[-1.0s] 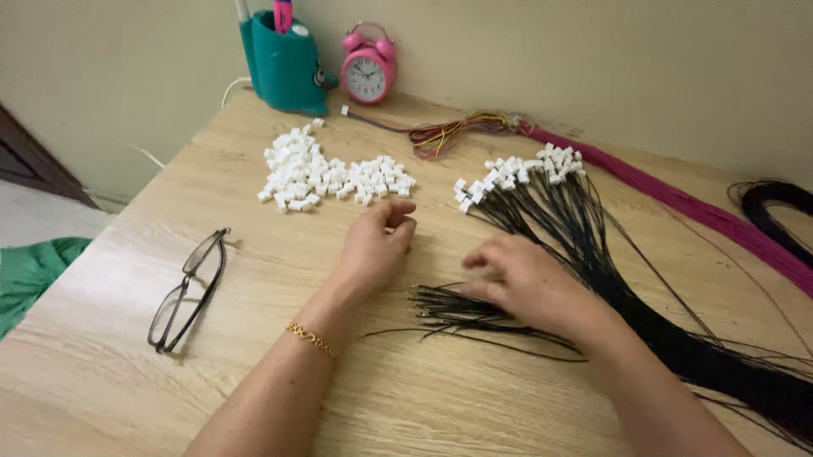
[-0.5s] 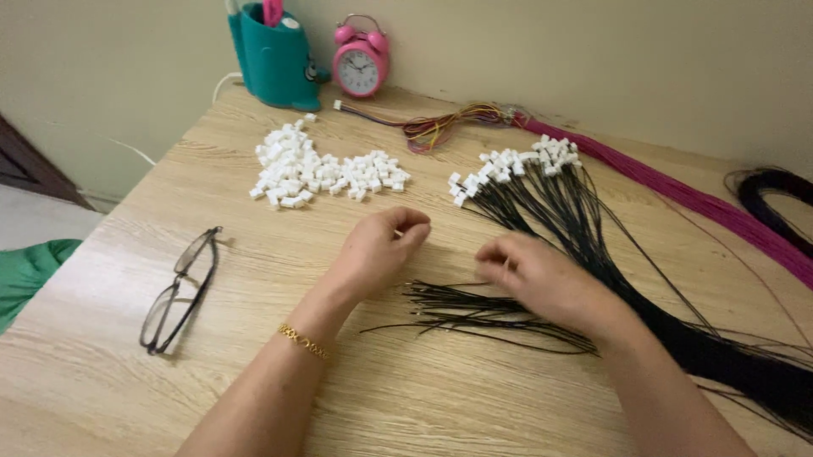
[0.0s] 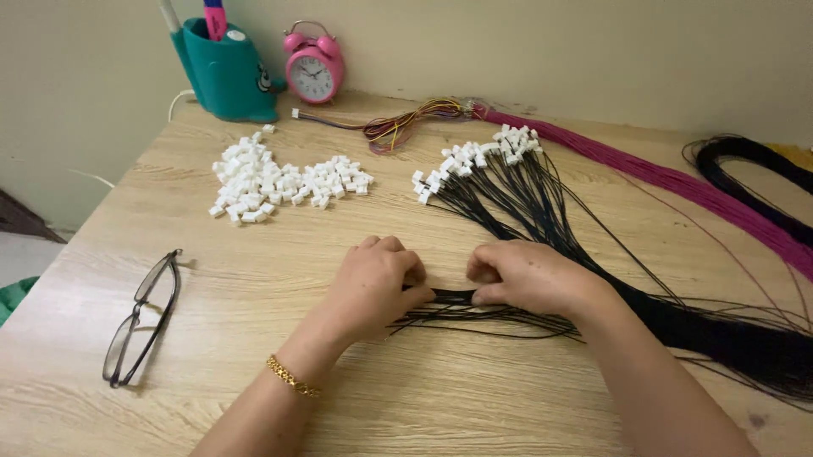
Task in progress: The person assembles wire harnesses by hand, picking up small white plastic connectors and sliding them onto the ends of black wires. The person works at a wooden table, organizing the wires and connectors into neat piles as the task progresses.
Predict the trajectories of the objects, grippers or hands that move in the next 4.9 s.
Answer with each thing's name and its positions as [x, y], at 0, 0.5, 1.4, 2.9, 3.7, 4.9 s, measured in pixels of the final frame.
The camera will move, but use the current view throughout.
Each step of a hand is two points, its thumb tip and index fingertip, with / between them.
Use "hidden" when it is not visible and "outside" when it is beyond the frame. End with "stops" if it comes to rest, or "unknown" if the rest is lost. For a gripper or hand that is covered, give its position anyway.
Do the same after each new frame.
small bunch of black wires: [453, 297] [458, 273] [454, 245] [424, 246] [456, 203] [459, 212]
left hand: [431, 296]/[419, 279] [432, 263]/[428, 263] [423, 271]/[416, 226] [404, 179]/[424, 176] [372, 182]/[379, 156] [378, 178]/[383, 173]
right hand: [473, 300]/[477, 285] [484, 286]/[489, 285] [466, 261]/[458, 257] [434, 247]/[426, 252] [444, 220]/[442, 215] [440, 224]/[438, 218]

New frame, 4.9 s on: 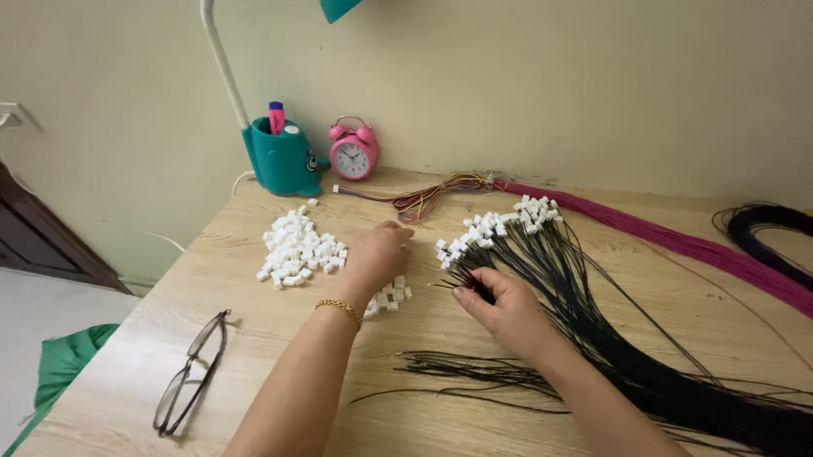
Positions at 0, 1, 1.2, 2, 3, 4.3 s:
left hand: [403, 246]/[409, 242] [438, 292]/[443, 289] [433, 291]/[442, 282] [428, 287]/[434, 277] [426, 283]/[437, 277] [436, 290]/[440, 284]

